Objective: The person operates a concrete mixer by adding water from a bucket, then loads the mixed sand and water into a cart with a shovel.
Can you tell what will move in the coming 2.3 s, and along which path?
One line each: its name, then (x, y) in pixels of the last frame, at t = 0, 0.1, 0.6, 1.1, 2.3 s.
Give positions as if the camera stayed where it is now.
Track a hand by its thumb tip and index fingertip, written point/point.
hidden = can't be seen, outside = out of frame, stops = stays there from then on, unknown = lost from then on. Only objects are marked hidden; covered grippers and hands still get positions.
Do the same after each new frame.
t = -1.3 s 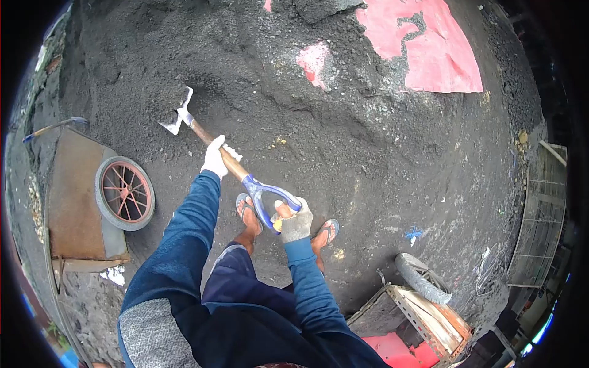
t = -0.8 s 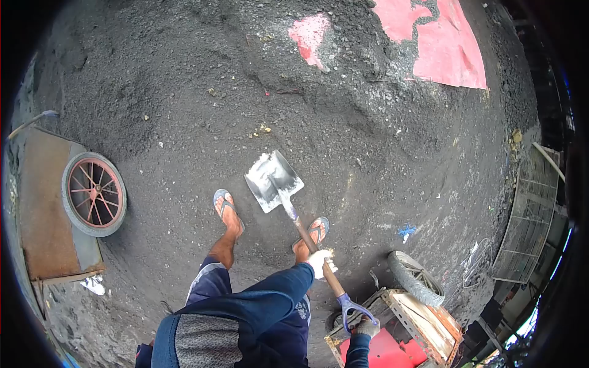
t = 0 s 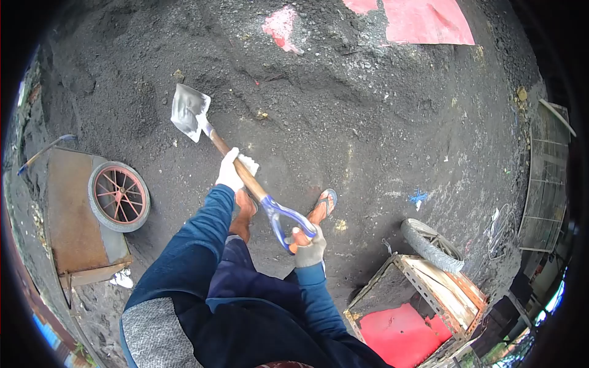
shovel with wooden shaft and blue handle: (235, 164) (288, 190) (295, 205) (272, 197) (51, 226)
left hand: (240, 152)/(242, 159) (301, 192)/(302, 197) (309, 207)/(308, 210) (283, 192)/(283, 199) (120, 182)/(137, 187)
right hand: (296, 234)/(303, 230) (349, 275)/(352, 274) (339, 286)/(339, 285) (342, 261)/(344, 260) (89, 297)/(91, 274)

